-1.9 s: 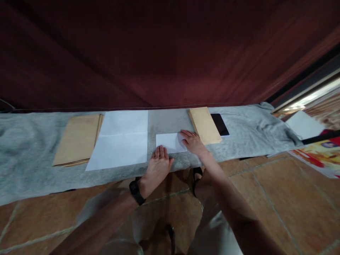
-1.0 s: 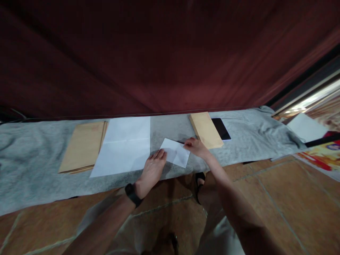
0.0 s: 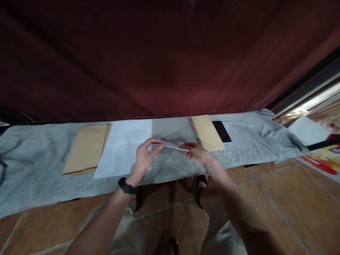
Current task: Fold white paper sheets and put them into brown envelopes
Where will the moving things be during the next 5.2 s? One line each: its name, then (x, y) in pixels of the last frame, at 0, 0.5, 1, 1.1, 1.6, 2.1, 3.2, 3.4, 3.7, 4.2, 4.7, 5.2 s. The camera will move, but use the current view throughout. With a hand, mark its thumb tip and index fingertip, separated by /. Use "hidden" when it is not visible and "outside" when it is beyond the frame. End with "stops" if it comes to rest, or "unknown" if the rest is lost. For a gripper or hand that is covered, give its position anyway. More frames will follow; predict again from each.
folded white paper: (173, 147) (166, 144) (168, 145) (167, 147) (181, 156) (177, 144) (180, 147) stops
brown envelope: (87, 148) (87, 148) (87, 148) (87, 148) (87, 148) (87, 148) (87, 148) (87, 148) (87, 145) (56, 150) (142, 133) (151, 135)
left hand: (163, 146)/(161, 143) (157, 140)/(153, 140) (148, 135)/(158, 137) (151, 135)/(162, 136) (168, 143)/(167, 144) (167, 144)/(164, 143) (179, 160)/(178, 150) (160, 150)/(158, 139) (102, 146)/(79, 144) (50, 157)/(34, 160) (148, 142)/(144, 140) (149, 142)/(143, 143)
right hand: (181, 148)/(182, 150) (183, 140)/(178, 144) (179, 147)/(180, 145) (178, 148)/(179, 146) (173, 156)/(170, 155) (190, 142)/(188, 143) (191, 151)/(195, 143) (189, 151)/(191, 145) (178, 155)/(176, 145) (178, 155)/(176, 147) (172, 145)/(168, 142) (171, 144)/(169, 142)

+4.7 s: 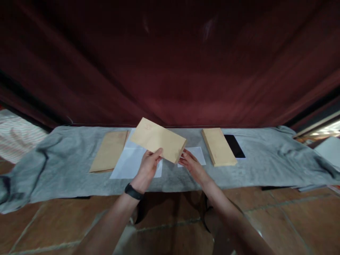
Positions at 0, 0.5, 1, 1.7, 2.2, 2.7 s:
brown envelope: (158, 140) (166, 143) (169, 140) (174, 158) (175, 162) (176, 161)
left hand: (163, 149)/(159, 148) (163, 149)/(158, 150) (167, 151)/(159, 152) (175, 172)/(176, 147) (178, 180)/(180, 151) (178, 175)/(182, 151)
right hand: (185, 155)/(181, 151) (184, 153)/(182, 151) (190, 150)/(189, 152) (190, 156)/(188, 156) (191, 161)/(188, 160) (194, 160)/(191, 159)

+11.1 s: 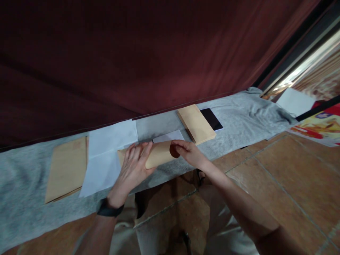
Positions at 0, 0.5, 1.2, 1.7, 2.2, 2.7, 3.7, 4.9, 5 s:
brown envelope: (149, 156) (143, 157) (121, 163) (112, 166) (113, 165) (114, 165) (108, 167) stops
left hand: (155, 163)/(152, 142) (151, 164)/(147, 141) (139, 168)/(134, 144) (130, 173)/(124, 145) (132, 174)/(126, 146) (133, 175)/(126, 146) (168, 164)/(173, 156) (164, 158)/(162, 143) (163, 156)/(158, 140)
right hand: (176, 148)/(169, 149) (173, 147)/(172, 142) (169, 147)/(167, 144) (174, 146)/(169, 144) (176, 146)/(171, 144) (176, 146)/(170, 144) (179, 140)/(179, 132) (179, 140)/(179, 138) (180, 140)/(180, 137)

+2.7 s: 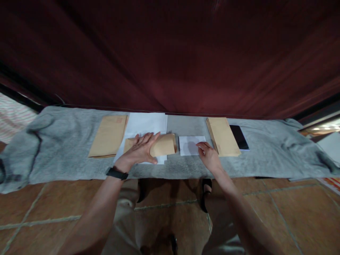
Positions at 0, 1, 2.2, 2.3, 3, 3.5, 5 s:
folded white paper: (192, 146) (192, 144) (197, 143) (198, 143) (197, 146) (198, 141) (196, 140)
brown envelope: (150, 146) (150, 145) (150, 145) (150, 145) (150, 145) (150, 144) (157, 138)
left hand: (156, 161)/(158, 134) (188, 163)/(194, 157) (189, 156)/(191, 142) (189, 153)/(189, 138) (188, 145)/(188, 145) (158, 160)/(157, 133) (160, 151)/(162, 126)
right hand: (200, 149)/(195, 146) (203, 145)/(205, 137) (206, 145)/(205, 143) (208, 145)/(206, 142) (210, 149)/(206, 144) (208, 146)/(206, 142) (206, 145)/(205, 144)

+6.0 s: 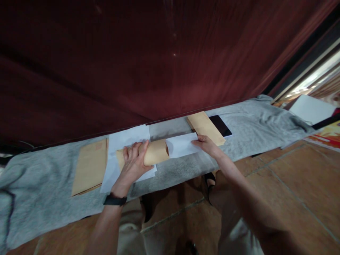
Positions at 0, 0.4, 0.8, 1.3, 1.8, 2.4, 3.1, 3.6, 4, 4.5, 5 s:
folded white paper: (182, 145) (181, 146) (178, 147) (176, 150) (175, 147) (176, 145) (177, 145) (178, 149) hidden hidden hidden
brown envelope: (143, 154) (146, 156) (149, 153) (154, 153) (154, 151) (157, 152) (158, 151) (158, 151) (174, 132) (173, 137) (169, 139)
left hand: (151, 165)/(147, 141) (153, 166)/(149, 142) (156, 165)/(151, 140) (159, 164)/(155, 141) (160, 163)/(153, 140) (163, 163)/(156, 140) (163, 162)/(157, 140) (163, 162)/(158, 141) (154, 153)/(150, 142) (157, 161)/(158, 156) (176, 154)/(173, 154)
right hand: (191, 143)/(192, 144) (190, 142)/(190, 145) (185, 144)/(184, 147) (177, 147)/(172, 151) (179, 147)/(177, 152) (178, 148)/(178, 152) (178, 148)/(180, 151) (178, 149)/(178, 150) (189, 140)/(189, 142) (185, 140)/(186, 143) (181, 148)/(180, 149)

